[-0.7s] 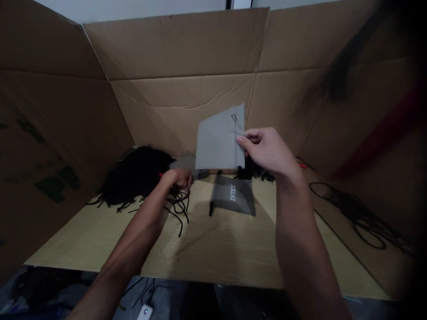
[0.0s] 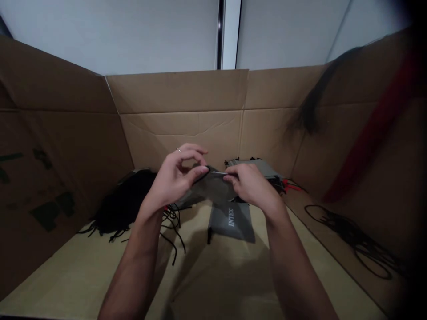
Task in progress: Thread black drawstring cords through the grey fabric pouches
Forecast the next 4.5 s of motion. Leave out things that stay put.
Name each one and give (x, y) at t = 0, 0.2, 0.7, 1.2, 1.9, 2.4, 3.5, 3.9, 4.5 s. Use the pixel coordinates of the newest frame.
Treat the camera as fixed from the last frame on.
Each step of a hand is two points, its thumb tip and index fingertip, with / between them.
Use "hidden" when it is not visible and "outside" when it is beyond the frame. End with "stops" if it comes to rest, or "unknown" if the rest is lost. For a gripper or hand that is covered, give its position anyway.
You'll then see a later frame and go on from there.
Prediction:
grey fabric pouch: (210, 188) (217, 198) (220, 169) (240, 153) (227, 152) (212, 174) (218, 153) (213, 141) (216, 141)
metal threading needle: (220, 173) (218, 176) (234, 146) (208, 174) (228, 172) hidden (220, 161) (224, 157) (224, 160)
black drawstring cord: (181, 206) (201, 207) (204, 206) (186, 211) (188, 207) (203, 218) (199, 221) stops
left hand: (208, 168)/(205, 170) (213, 179)/(213, 184) (210, 161)/(206, 164) (202, 153)/(196, 154) (202, 157)/(198, 157) (223, 174)/(218, 174) (205, 153)/(212, 163) (208, 157)/(216, 160) (208, 157)/(218, 160)
right hand: (227, 177)/(227, 187) (225, 177)/(221, 185) (233, 154)/(231, 155) (188, 185)/(190, 184) (203, 174)/(206, 154) (217, 170)/(206, 172) (219, 164)/(213, 166) (237, 162)/(219, 159) (237, 164)/(218, 163)

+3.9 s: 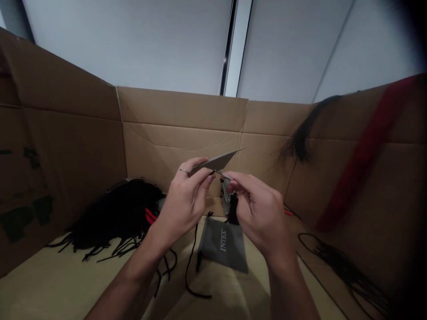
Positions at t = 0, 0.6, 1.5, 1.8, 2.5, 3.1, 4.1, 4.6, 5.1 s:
grey fabric pouch: (217, 162) (220, 162) (238, 172) (239, 164) (235, 163) (228, 164) (216, 185) stops
metal threading needle: (225, 177) (225, 180) hidden hidden hidden hidden (251, 190) (250, 193) (249, 195)
black drawstring cord: (194, 240) (194, 243) (205, 243) (204, 243) (204, 246) (210, 250) (231, 247) (229, 253) (228, 255)
left hand: (210, 176)/(217, 179) (210, 176)/(219, 179) (219, 186)/(225, 187) (218, 181)/(214, 184) (214, 180)/(219, 186) (210, 179)/(215, 186) (202, 173)/(204, 172) (205, 177)/(205, 176) (211, 181)/(212, 182)
right hand: (237, 184)/(220, 179) (237, 186)/(218, 183) (227, 182)/(226, 189) (227, 181)/(225, 187) (223, 184)/(225, 191) (211, 185)/(211, 184) (238, 182)/(235, 185) (235, 185)/(232, 190) (236, 188)/(228, 193)

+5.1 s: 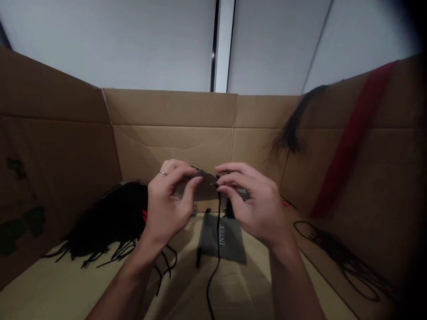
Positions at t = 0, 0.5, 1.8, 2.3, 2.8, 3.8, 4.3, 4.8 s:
grey fabric pouch: (206, 186) (203, 193) (207, 228) (217, 200) (211, 197) (206, 196) (208, 203) (199, 210)
metal threading needle: (237, 189) (241, 194) (240, 190) (243, 191) (241, 196) (241, 195) (248, 193) (260, 195)
black drawstring cord: (218, 249) (222, 250) (224, 250) (233, 254) (228, 249) (227, 250) (226, 250) (208, 251)
left hand: (200, 179)/(200, 179) (210, 187)/(203, 186) (220, 191)/(199, 196) (213, 190)/(204, 179) (207, 182)/(208, 184) (207, 182)/(209, 184) (207, 184)/(210, 188) (200, 182)/(201, 188)
right hand: (224, 184)/(217, 190) (226, 187)/(218, 187) (227, 186)/(219, 186) (230, 186)/(222, 187) (228, 190)/(218, 193) (227, 189)/(218, 192) (222, 190)/(215, 192) (212, 190)/(208, 189)

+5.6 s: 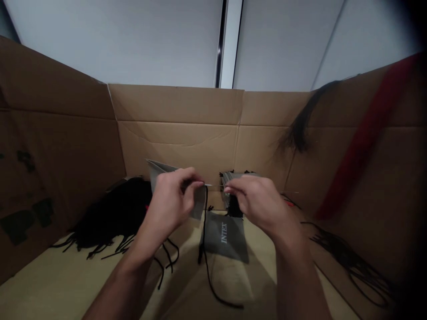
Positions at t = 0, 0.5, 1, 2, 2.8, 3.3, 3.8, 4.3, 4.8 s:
grey fabric pouch: (179, 188) (166, 197) (160, 191) (193, 197) (201, 191) (212, 196) (201, 191) (198, 190) (219, 216)
metal threading needle: (223, 187) (224, 185) (225, 183) (231, 180) hidden hidden (178, 176) (182, 175) (224, 195)
black drawstring cord: (205, 253) (207, 235) (206, 226) (214, 225) (179, 281) (190, 266) hidden hidden hidden
left hand: (200, 183)/(205, 190) (204, 185)/(212, 192) (201, 177)/(208, 180) (177, 177)/(181, 182) (220, 206)/(197, 218) (212, 184)/(212, 174) (199, 185)/(211, 184) (196, 185)/(210, 186) (214, 191)/(225, 177)
right hand: (228, 189)/(225, 199) (231, 191)/(224, 200) (239, 187)/(231, 194) (248, 185)/(236, 190) (231, 177)/(224, 165) (221, 174)/(218, 172) (215, 182)/(214, 185) (222, 181)/(219, 187) (211, 178)/(213, 183)

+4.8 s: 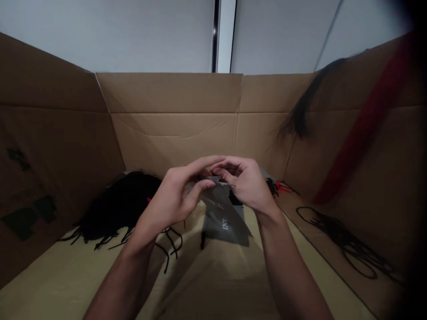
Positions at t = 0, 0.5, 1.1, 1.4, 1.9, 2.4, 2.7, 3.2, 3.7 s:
grey fabric pouch: (219, 204) (167, 174) (154, 162) (203, 195) (215, 181) (229, 214) (235, 225) (236, 228) (219, 210)
metal threading needle: (223, 184) (134, 128) (113, 124) (196, 155) (209, 161) (212, 160) (215, 159) (215, 160) (215, 165)
black drawstring cord: hidden hidden hidden hidden (197, 216) (189, 231) (191, 232) (189, 231) hidden
black drawstring cord: hidden (171, 237) (211, 182) (237, 175) (226, 238) (229, 260) (228, 268) (219, 251) (223, 249)
left hand: (213, 181)/(224, 166) (141, 140)/(138, 143) (118, 134)/(116, 137) (190, 161)/(191, 161) (207, 168)/(206, 167) (212, 169)/(210, 173) (216, 172)/(212, 176) (218, 172)/(214, 177) (213, 172)/(214, 176)
right hand: (210, 167)/(212, 172) (169, 241)/(174, 235) (238, 165)/(247, 158) (240, 159)/(242, 157) (223, 168)/(224, 172) (222, 165)/(223, 168) (221, 168)/(219, 168) (223, 165)/(223, 165) (225, 163)/(222, 155)

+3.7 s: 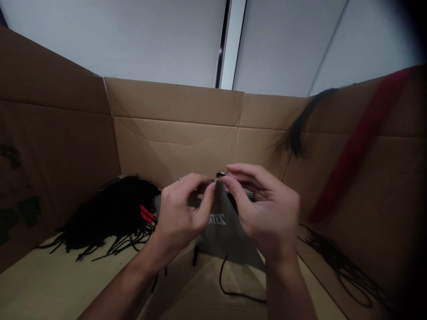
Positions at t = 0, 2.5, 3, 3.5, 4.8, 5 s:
grey fabric pouch: (219, 227) (206, 226) (200, 219) (167, 186) (127, 160) (136, 147)
metal threading needle: (216, 179) hidden hidden hidden (208, 134) (201, 127)
black drawstring cord: hidden (146, 249) (136, 248) (123, 239) (166, 235) (171, 239)
black drawstring cord: (222, 271) (184, 257) (172, 249) (162, 220) (174, 204) (180, 210)
left hand: (214, 186)/(215, 190) (163, 156)/(159, 152) (147, 153)/(135, 133) (93, 136)/(89, 140) (88, 139)/(78, 144) (109, 142)/(102, 145)

